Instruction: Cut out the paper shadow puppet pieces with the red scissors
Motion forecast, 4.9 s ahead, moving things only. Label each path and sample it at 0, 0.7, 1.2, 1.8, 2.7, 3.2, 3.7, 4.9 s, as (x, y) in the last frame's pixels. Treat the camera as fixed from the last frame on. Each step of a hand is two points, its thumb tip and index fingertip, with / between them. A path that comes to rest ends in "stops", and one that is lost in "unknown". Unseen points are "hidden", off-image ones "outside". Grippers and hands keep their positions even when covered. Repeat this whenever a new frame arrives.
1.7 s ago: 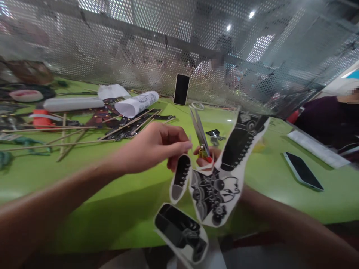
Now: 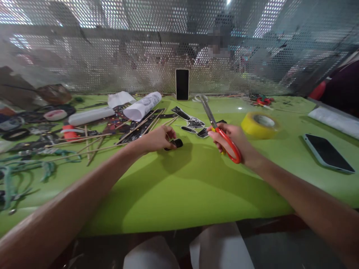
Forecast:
red and yellow handled scissors: (217, 130) (214, 133) (213, 133) (221, 129) (208, 152) (209, 150) (209, 151) (211, 154)
black striped paper puppet piece: (177, 143) (191, 138) (192, 145) (200, 151) (183, 128) (184, 135) stops
left hand: (180, 140)/(177, 139) (200, 139)/(191, 142) (200, 148)/(194, 147) (202, 160)/(197, 162) (201, 132)/(195, 134) (205, 140)/(198, 148) (205, 140)/(200, 149) (207, 146)/(200, 148)
right hand: (204, 132)/(208, 134) (199, 147)/(200, 138) (197, 151)/(201, 137) (203, 142)/(207, 130) (191, 167)/(188, 142) (195, 166)/(193, 151) (195, 164)/(191, 153) (190, 163)/(195, 156)

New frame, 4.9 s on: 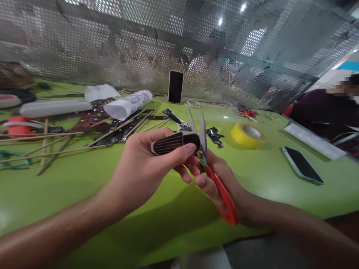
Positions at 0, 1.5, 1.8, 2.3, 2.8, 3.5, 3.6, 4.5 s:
black striped paper puppet piece: (176, 143) (170, 142) (169, 140) (167, 139) (171, 137) (172, 139) stops
left hand: (203, 156)/(197, 159) (193, 154)/(179, 166) (192, 154)/(178, 166) (187, 151)/(176, 164) (184, 154)/(169, 179) (184, 161)/(176, 181) stops
right hand: (182, 175)/(187, 166) (183, 177)/(192, 169) (183, 176)/(194, 171) (187, 178)/(192, 170) (193, 190)/(183, 159) (193, 189)/(184, 161) (194, 190)/(184, 161) (192, 189)/(192, 172)

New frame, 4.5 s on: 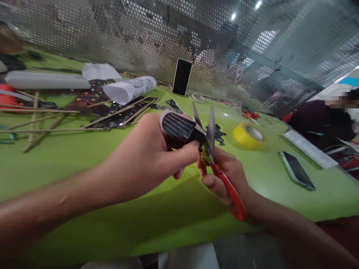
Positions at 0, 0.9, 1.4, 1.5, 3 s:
black striped paper puppet piece: (182, 129) (190, 117) stops
left hand: (192, 152)/(186, 171) (206, 152)/(201, 153) (201, 156)/(195, 161) (202, 157)/(196, 161) (200, 153)/(197, 161)
right hand: (198, 183)/(195, 166) (194, 174)/(191, 153) (198, 178)/(190, 155) (198, 177)/(190, 155) (203, 182)/(193, 166)

